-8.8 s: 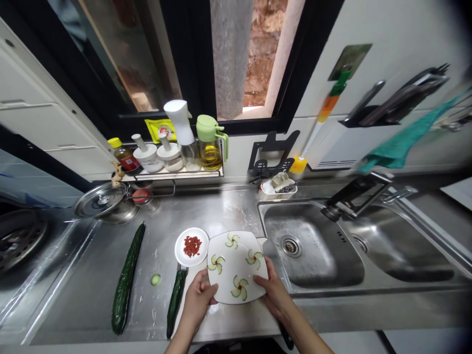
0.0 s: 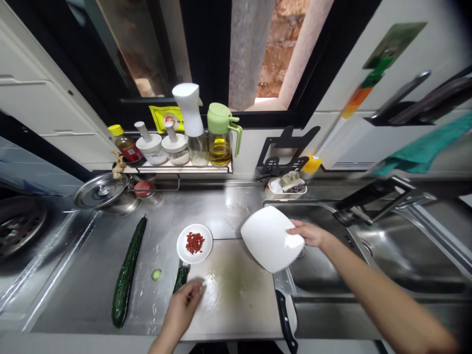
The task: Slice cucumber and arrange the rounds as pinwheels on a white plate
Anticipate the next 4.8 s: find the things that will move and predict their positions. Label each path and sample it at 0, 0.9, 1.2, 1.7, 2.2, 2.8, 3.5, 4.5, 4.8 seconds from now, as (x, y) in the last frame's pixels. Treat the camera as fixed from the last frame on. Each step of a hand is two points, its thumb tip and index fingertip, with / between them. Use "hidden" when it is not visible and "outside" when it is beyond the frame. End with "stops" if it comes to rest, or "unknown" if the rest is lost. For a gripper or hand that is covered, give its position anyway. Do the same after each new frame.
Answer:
short cut cucumber: (181, 278) (181, 278) (181, 278) (181, 278) (181, 277) (242, 287) (246, 280) (245, 270) (245, 271)
black-handled kitchen knife: (282, 299) (282, 299) (282, 299) (282, 299) (279, 283) (287, 282) (254, 285) (256, 291) (256, 294)
left hand: (202, 290)/(203, 288) (203, 288)/(204, 286) (202, 287)/(203, 286) (189, 285)/(189, 281) (185, 279)/(178, 274) (241, 291)/(242, 282) (241, 286)/(243, 273) (239, 289)/(242, 281) (237, 288)/(242, 282)

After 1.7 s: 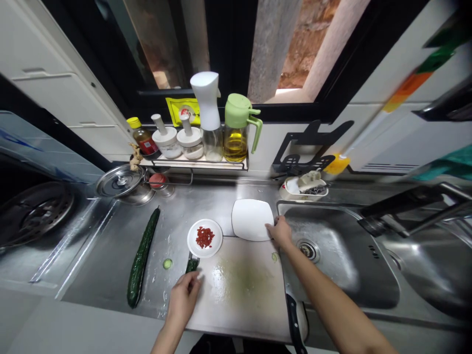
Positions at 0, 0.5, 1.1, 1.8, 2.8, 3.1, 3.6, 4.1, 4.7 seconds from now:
short cut cucumber: (191, 267) (191, 270) (252, 289) (256, 282) (255, 271) stops
black-handled kitchen knife: (291, 299) (291, 289) (300, 290) (263, 287) (266, 293) (266, 296) (266, 296) (268, 295) (267, 291)
left hand: (198, 279)/(198, 275) (194, 273)/(187, 266) (249, 291)/(251, 283) (250, 286)/(252, 274) (248, 289)/(251, 281) stops
right hand: (268, 224)/(275, 219) (286, 298)/(290, 293) (305, 314)/(299, 298) (277, 314)/(270, 301) (298, 338)/(273, 309) (297, 346)/(274, 314) (296, 343)/(274, 313) (301, 339)/(276, 314) (299, 331)/(275, 313)

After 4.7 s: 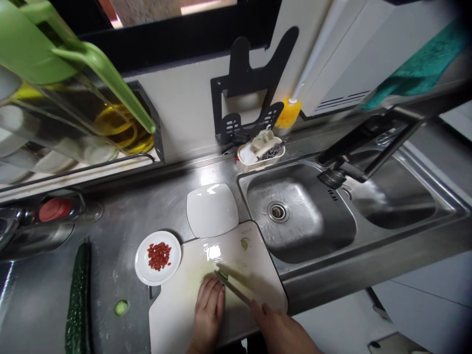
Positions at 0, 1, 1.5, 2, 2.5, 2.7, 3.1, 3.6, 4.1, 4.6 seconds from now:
black-handled kitchen knife: (238, 292) (228, 279) (240, 294) (242, 297) (242, 296) (241, 296) (239, 293) (233, 284) (237, 291) (242, 298)
right hand: (277, 325)/(252, 310) (259, 307)/(243, 299) (280, 331)/(255, 315) (285, 336)/(258, 319) (283, 333)/(259, 322) (282, 332)/(258, 320) (276, 325)/(254, 313) (265, 314)/(248, 306) unknown

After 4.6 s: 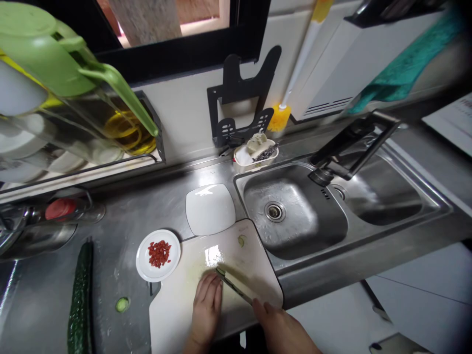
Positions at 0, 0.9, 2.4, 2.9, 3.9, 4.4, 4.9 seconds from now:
black-handled kitchen knife: (239, 291) (234, 286) (234, 279) (236, 289) (230, 282) (225, 275) (232, 278)
right hand: (276, 323)/(253, 309) (267, 313)/(250, 305) (268, 312)/(248, 302) (271, 317)/(252, 307) (259, 305)/(247, 304) (252, 299)/(239, 294) (265, 310)/(248, 302)

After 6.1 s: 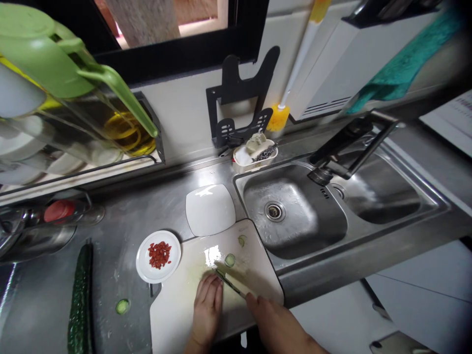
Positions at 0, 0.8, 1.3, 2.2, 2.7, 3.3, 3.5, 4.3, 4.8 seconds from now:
black-handled kitchen knife: (234, 285) (227, 277) (228, 280) (235, 293) (232, 288) (226, 281) (223, 279) (233, 290) (236, 295)
right hand: (265, 308)/(250, 306) (251, 297)/(240, 293) (256, 303)/(242, 294) (269, 318)/(251, 312) (263, 313)/(248, 310) (253, 304)/(242, 304) (248, 300)/(238, 297) (270, 319)/(250, 310) (271, 320)/(253, 314)

